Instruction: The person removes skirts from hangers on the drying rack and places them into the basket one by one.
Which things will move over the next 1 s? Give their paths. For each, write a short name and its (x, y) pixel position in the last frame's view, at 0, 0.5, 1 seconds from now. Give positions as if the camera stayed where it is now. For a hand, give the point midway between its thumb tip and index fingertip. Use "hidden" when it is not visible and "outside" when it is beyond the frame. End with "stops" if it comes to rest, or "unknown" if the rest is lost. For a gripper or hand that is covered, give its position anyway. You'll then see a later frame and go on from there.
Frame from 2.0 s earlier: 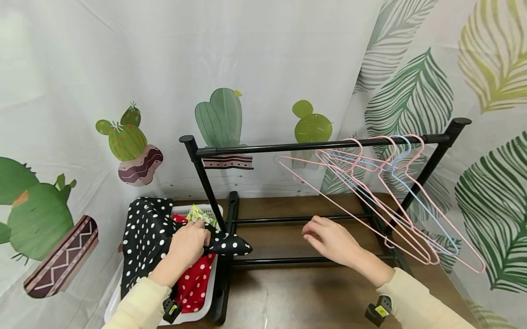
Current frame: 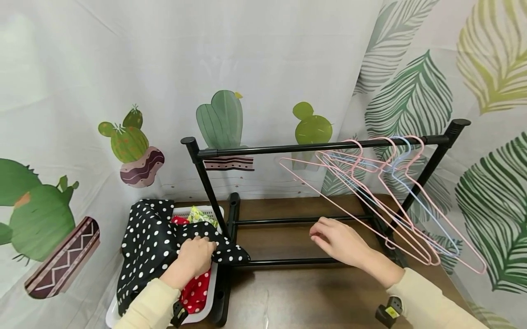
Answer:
left hand: (211, 257) (212, 244) (206, 227)
right hand: (314, 239) (330, 228) (350, 215)

